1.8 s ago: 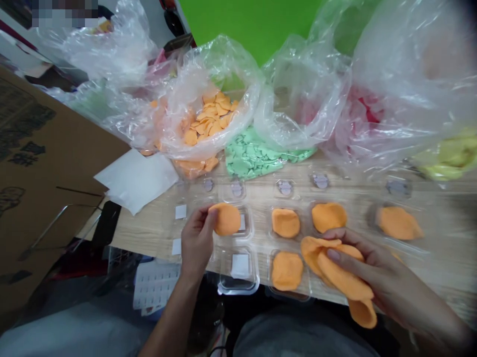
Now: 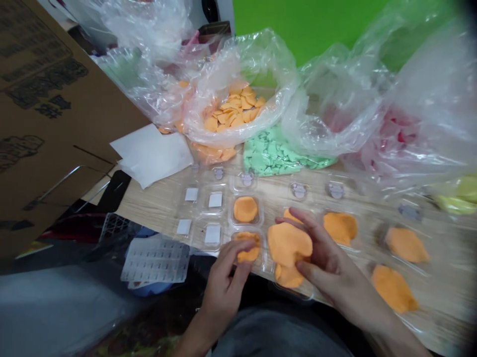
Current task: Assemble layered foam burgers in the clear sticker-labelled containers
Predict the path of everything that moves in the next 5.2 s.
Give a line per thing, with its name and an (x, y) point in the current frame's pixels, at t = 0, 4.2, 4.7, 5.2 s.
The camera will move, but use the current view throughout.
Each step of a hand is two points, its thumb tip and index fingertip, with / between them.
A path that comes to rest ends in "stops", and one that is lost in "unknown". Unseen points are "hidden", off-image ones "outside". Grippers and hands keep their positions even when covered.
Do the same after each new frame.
stack of orange foam discs: (289, 245) (291, 257) (270, 268) (251, 278)
orange foam disc: hidden hidden (171, 190) (182, 191)
right hand: (295, 260)/(293, 213) (304, 278)/(282, 249) unknown

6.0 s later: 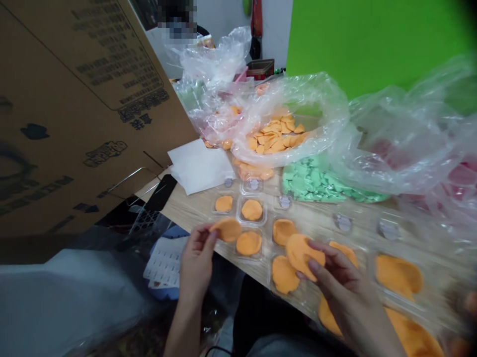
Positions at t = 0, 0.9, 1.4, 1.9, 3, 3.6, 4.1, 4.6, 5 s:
stack of orange foam discs: (304, 255) (333, 257) hidden hidden hidden hidden hidden hidden hidden
left hand: (219, 231)/(218, 227) (222, 246)/(225, 240) (284, 255)/(285, 237) (316, 261)/(328, 247) outside outside outside outside unknown
right hand: (311, 261)/(308, 245) (344, 259)/(338, 245) unknown

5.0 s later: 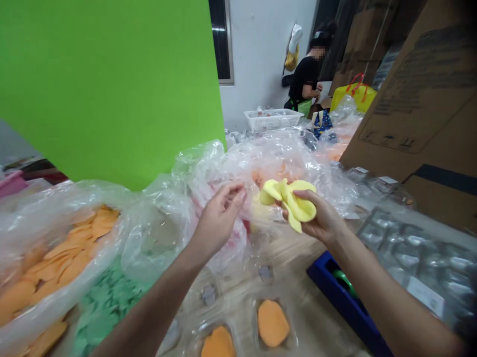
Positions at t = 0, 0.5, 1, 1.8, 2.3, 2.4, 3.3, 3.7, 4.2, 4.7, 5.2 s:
stack of yellow foam discs: (289, 199) (305, 330) outside outside outside outside outside outside outside outside outside
yellow foam disc: hidden (242, 298) (282, 327) (276, 322) stops
yellow foam disc: hidden hidden hidden outside (217, 350) stops
left hand: (245, 192)/(248, 189) (242, 300)/(247, 281) (284, 313)/(287, 312) (220, 350)/(226, 350) outside outside outside outside unknown
right hand: (291, 194)/(286, 186) (304, 332)/(278, 290) outside/(361, 320) outside/(287, 326) outside/(244, 352) outside/(254, 351) outside/(234, 341) outside/(261, 355) outside outside/(281, 345) outside

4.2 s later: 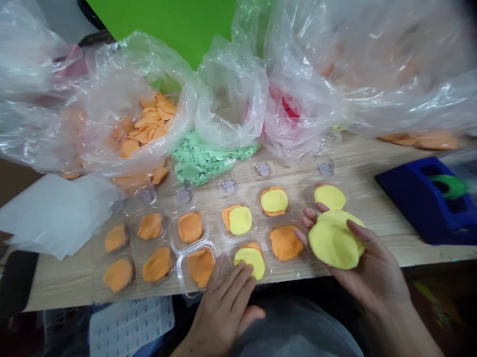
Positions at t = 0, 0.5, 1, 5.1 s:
stack of yellow foam discs: (336, 239) (354, 230) (373, 242) (229, 223)
yellow foam disc: hidden (301, 232) (282, 238) (282, 238)
left hand: (262, 310)/(257, 284) (299, 235)/(298, 222) (376, 267)/(372, 224) (169, 280)/(177, 266)
right hand: (345, 219)/(320, 206) (376, 214)/(343, 203) (407, 222)/(354, 214) (226, 226)/(223, 208)

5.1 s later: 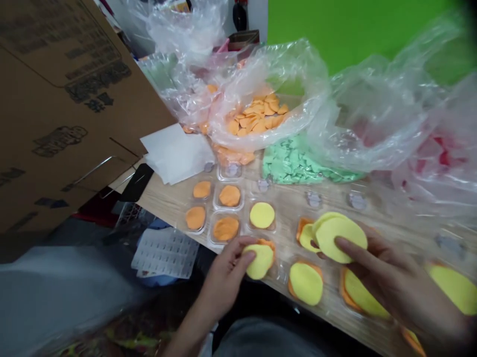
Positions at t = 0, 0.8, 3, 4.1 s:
stack of yellow foam discs: (337, 237) (259, 226) hidden hidden
yellow foam disc: hidden (219, 225) hidden (230, 233)
small stack of yellow foam discs: hidden hidden outside (319, 208)
left hand: (252, 248)/(256, 240) (202, 220)/(207, 216) outside (238, 205)/(243, 198)
right hand: (339, 239)/(328, 219) (269, 223)/(271, 219) outside (325, 207)/(315, 197)

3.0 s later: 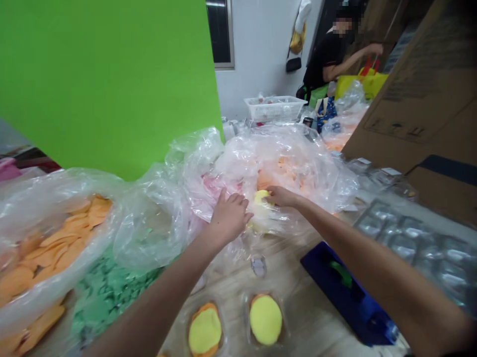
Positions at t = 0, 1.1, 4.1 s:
small stack of yellow foam discs: (262, 198) outside hidden
left hand: (253, 214)/(251, 205) outside outside
right hand: (262, 196)/(262, 195) outside unknown

